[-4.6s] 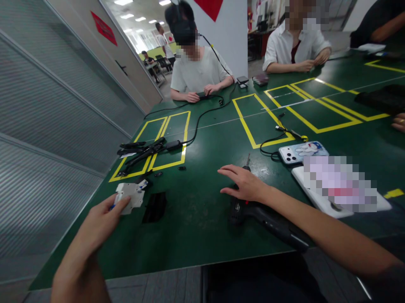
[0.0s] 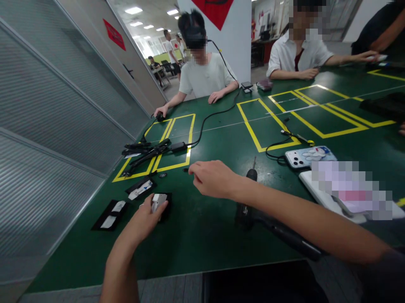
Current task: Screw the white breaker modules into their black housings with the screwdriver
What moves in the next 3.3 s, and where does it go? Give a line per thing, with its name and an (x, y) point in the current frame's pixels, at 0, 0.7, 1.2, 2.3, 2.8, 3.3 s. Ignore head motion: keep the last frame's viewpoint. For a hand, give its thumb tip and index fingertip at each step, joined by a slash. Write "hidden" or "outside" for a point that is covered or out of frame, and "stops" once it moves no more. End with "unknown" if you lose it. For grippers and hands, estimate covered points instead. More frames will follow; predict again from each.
small black clip: (186, 170) (174, 183) (146, 207) (154, 205) stops
left hand: (167, 200)/(160, 196) (150, 206)/(151, 202) (140, 212)/(142, 210) unknown
right hand: (196, 178)/(193, 177) (175, 185)/(179, 185) (147, 211)/(151, 209) (154, 210)/(158, 207) (157, 210)/(159, 206) (158, 212)/(159, 209)

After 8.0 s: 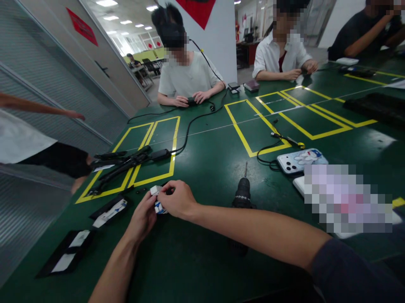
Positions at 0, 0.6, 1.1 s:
right hand: (160, 195)/(160, 195) (156, 191)/(156, 192) (258, 255)/(255, 211)

